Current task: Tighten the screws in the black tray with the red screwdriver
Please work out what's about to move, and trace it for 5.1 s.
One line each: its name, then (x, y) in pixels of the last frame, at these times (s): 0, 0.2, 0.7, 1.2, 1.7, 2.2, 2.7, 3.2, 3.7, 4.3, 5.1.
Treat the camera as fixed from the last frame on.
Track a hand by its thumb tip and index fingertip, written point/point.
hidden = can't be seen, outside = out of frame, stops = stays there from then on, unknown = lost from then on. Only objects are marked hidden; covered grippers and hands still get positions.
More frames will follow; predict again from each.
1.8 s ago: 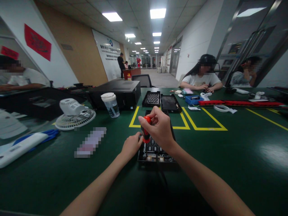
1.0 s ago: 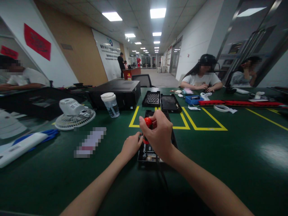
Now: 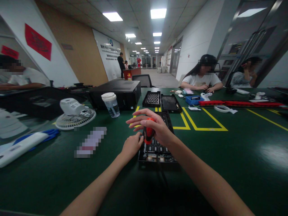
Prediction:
right hand: (141, 123)/(137, 116) (143, 125)/(140, 128) (149, 118)/(144, 129) (150, 116)/(148, 121) (148, 117)/(149, 120) (145, 120)/(148, 121) (144, 121)/(148, 121) (142, 121)/(149, 121) (141, 125)/(150, 121) (140, 123)/(151, 121) (141, 120)/(152, 121)

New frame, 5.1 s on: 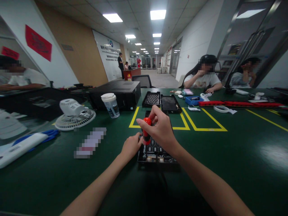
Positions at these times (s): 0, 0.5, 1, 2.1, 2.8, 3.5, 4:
right hand: (139, 121)/(151, 122) (139, 122)/(147, 121) (142, 123)/(137, 123) (147, 118)/(143, 125) (143, 122)/(140, 125) (143, 122)/(145, 123) (143, 122)/(149, 123)

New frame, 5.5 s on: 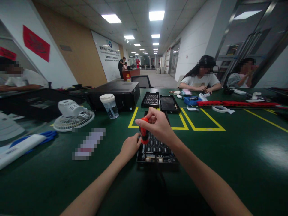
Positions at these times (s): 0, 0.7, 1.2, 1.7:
right hand: (138, 122)/(148, 122) (140, 120)/(137, 117) (142, 123)/(136, 123) (145, 118)/(139, 128)

